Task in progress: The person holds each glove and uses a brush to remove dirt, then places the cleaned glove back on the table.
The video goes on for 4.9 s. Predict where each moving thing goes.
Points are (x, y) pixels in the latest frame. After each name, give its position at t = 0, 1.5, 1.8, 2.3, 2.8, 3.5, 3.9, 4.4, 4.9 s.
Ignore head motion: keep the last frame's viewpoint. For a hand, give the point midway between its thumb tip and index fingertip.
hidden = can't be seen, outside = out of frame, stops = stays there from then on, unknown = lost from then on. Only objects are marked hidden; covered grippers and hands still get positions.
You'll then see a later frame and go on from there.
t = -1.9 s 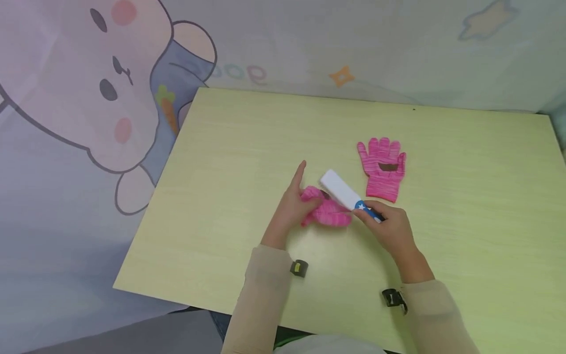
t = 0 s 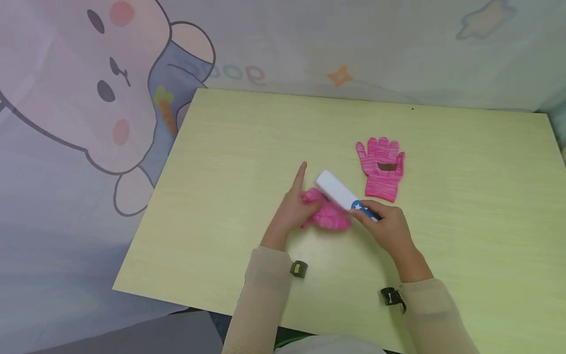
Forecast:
pink knit glove: (326, 211) (327, 208) (327, 206) (326, 203) (328, 200) stops
white brush with blue handle: (346, 197) (343, 196) (346, 194) (348, 192) (350, 190) (358, 190) (354, 190) (346, 192) (353, 189)
right hand: (348, 207) (345, 206) (348, 205) (349, 203) (352, 201) (358, 198) (355, 202) (348, 204) (355, 199)

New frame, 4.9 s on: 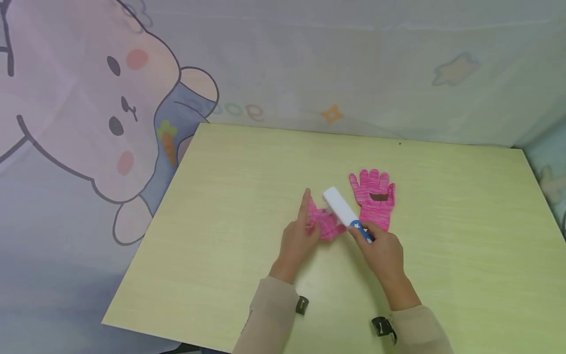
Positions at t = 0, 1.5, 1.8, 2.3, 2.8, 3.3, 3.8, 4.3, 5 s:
pink knit glove: (325, 223) (316, 214) (316, 210) (315, 209) (316, 213) stops
left hand: (310, 205) (301, 201) (297, 198) (300, 199) (302, 200) stops
right hand: (349, 224) (345, 227) (352, 225) (344, 226) (341, 229) (346, 224) (338, 227) stops

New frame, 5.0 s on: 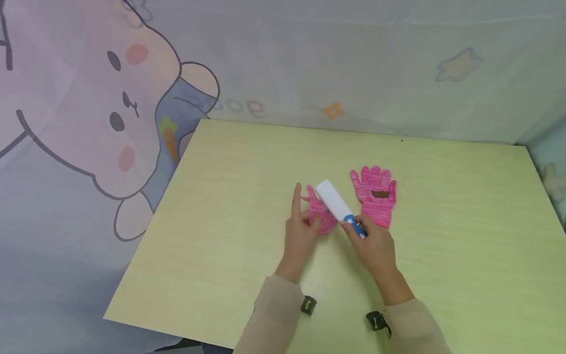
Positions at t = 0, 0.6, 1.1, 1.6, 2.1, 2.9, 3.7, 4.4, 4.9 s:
pink knit glove: (320, 212) (321, 212) (324, 216) (324, 225) (325, 232) (327, 228) (329, 221) (326, 225) (324, 225)

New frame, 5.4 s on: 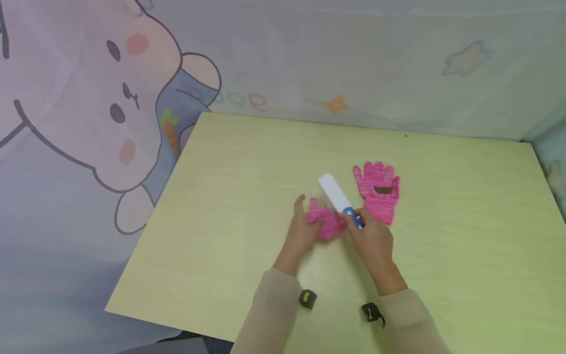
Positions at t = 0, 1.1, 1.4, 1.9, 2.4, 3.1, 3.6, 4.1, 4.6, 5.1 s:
pink knit glove: (326, 220) (317, 210) (322, 209) (319, 210) (321, 206) (324, 212) (318, 206) (321, 208) (322, 213) (327, 231)
white brush with blue handle: (341, 203) (346, 205) (347, 200) (342, 204) (358, 196) (345, 200) (347, 202) (351, 201) (363, 197) (356, 209)
left hand: (309, 205) (313, 203) (315, 200) (314, 200) (311, 205) (317, 204) (311, 205) (311, 206) (309, 206) (320, 213)
right hand: (341, 214) (347, 216) (348, 215) (342, 217) (354, 208) (343, 207) (348, 209) (348, 210) (356, 202) (337, 216)

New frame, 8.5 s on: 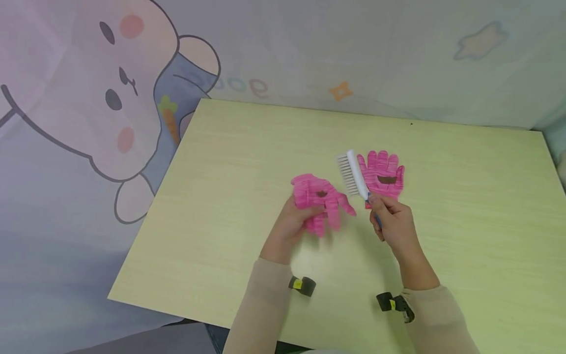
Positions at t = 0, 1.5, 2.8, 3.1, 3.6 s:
white brush with blue handle: (361, 188) (338, 194) (334, 197) (350, 181) (338, 188)
right hand: (359, 200) (341, 202) (339, 202) (348, 192) (338, 199)

